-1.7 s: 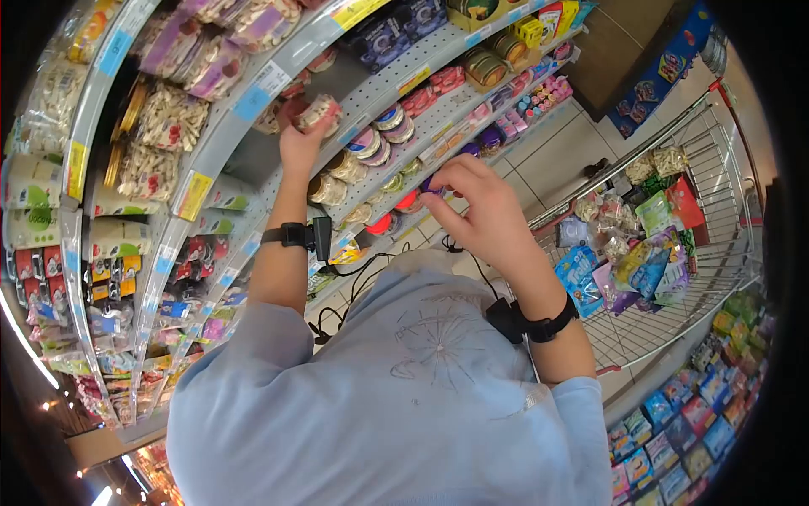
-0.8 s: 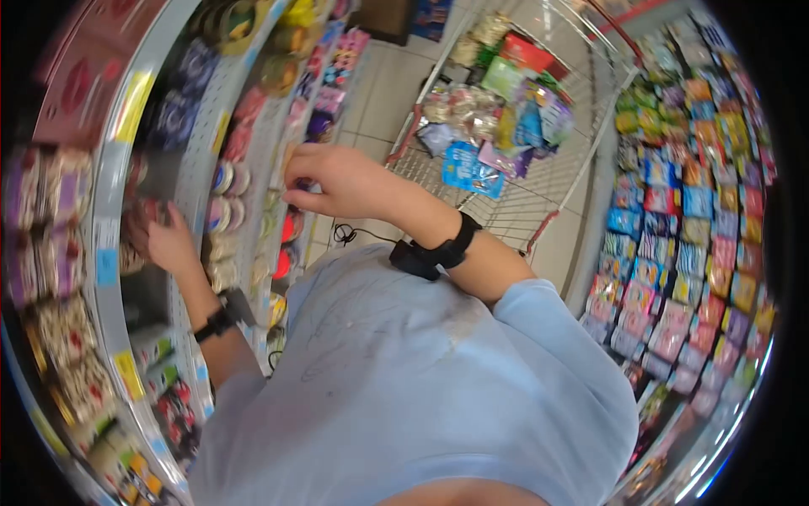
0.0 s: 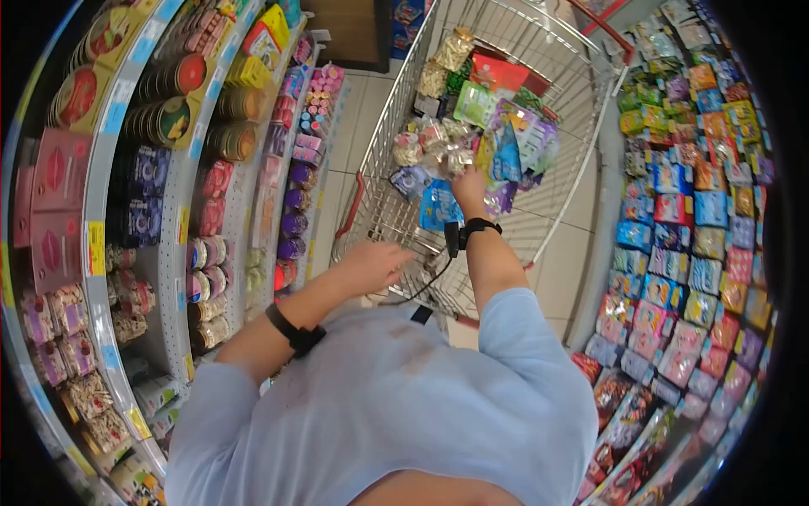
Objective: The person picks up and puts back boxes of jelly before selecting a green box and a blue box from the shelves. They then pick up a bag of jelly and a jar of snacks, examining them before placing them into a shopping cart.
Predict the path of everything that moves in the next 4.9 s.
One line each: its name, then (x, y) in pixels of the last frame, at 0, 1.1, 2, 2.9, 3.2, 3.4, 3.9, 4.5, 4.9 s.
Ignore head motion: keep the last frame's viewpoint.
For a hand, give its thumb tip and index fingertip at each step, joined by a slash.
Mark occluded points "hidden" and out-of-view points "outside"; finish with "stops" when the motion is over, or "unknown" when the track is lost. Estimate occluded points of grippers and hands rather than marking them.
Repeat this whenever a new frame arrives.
clear snack jar with pink label: (459, 162) (437, 183) (496, 284) (454, 242) (464, 225) (462, 216) (466, 215) (391, 254) (303, 301)
left hand: (399, 273)/(408, 256) (438, 211)/(404, 144) (467, 284)/(512, 250) (437, 254)/(412, 177) (445, 220)/(424, 159) (431, 203)/(424, 158) (465, 247)/(440, 170) (401, 266)/(353, 202) (335, 329)/(267, 284)
right hand: (453, 175)/(462, 169) (458, 177)/(432, 152) (520, 306)/(509, 207) (463, 283)/(485, 152) (464, 244)/(476, 156) (457, 227)/(465, 165) (482, 195)/(446, 189) (427, 269)/(424, 203) (334, 309)/(309, 225)

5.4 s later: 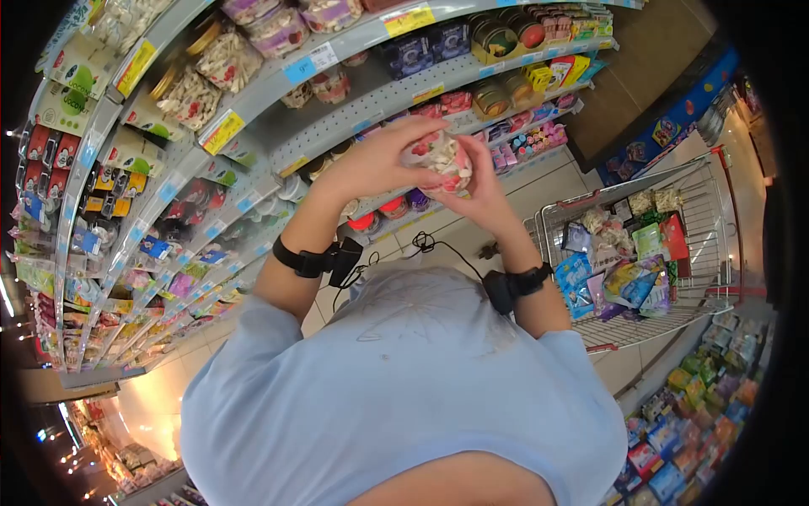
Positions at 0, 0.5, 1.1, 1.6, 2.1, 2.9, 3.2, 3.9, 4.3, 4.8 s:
clear snack jar with pink label: (441, 162) (368, 79) (369, 72) (366, 74) (363, 66) stops
clear snack jar with pink label: hidden hidden hidden hidden (608, 221) (606, 216) (604, 219) (646, 246) (658, 255) (677, 308)
left hand: (436, 183)/(447, 126) (378, 95)/(372, 67) (379, 71)/(375, 51) (373, 60)/(365, 45) (473, 138)/(476, 119) (592, 261)/(601, 252) (592, 257)/(600, 248) (610, 255)/(644, 203) (614, 272)/(660, 223) (635, 324)/(683, 293)
right hand: (437, 194)/(459, 136) (454, 163)/(491, 120) (531, 190)/(564, 169) (557, 206)/(575, 193) (583, 256)/(581, 256) (595, 214)/(604, 212) (593, 214)/(604, 216) (635, 272)/(662, 247) (648, 296)/(683, 246) (676, 342)/(697, 285)

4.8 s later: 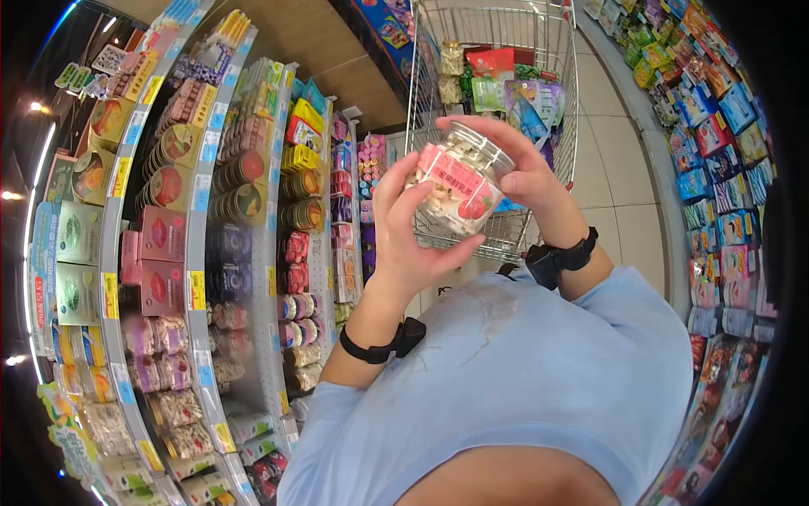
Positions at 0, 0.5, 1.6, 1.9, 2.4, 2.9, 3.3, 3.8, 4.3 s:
clear snack jar with pink label: (460, 180) (464, 181) (413, 223) (354, 242) (295, 298) (248, 334) (225, 353) (250, 351) hidden
left hand: (475, 233)/(429, 182) (484, 230)/(444, 187) (423, 272)/(360, 212) (374, 279)/(311, 246) (297, 310)/(269, 289) (225, 346)/(210, 347) (230, 349)/(215, 350) (258, 347)/(237, 351) (225, 346)/(212, 351)
right hand: (508, 187)/(456, 121) (516, 179)/(460, 127) (433, 185)/(393, 185) (370, 215)/(350, 224) (303, 283)/(295, 273) (307, 285)/(301, 289) (324, 261)/(318, 265) (332, 255)/(325, 260) (355, 238)/(349, 244)

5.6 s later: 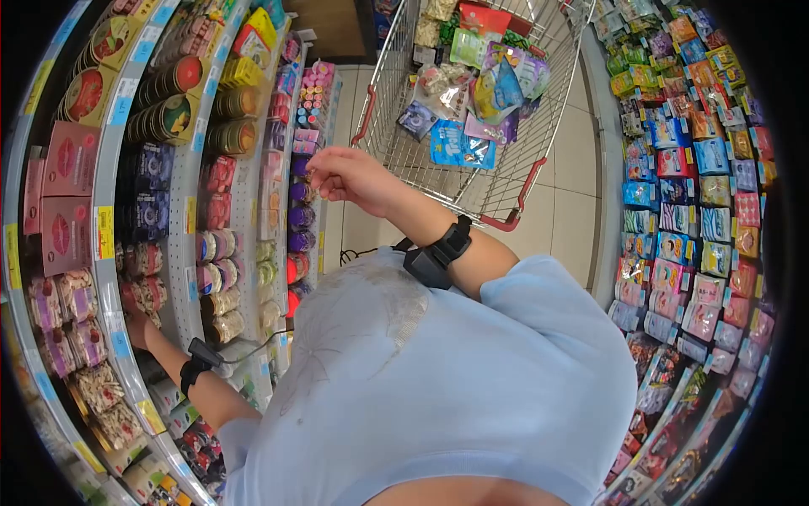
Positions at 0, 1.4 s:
left hand: (123, 296)/(112, 305) (169, 301)/(146, 316)

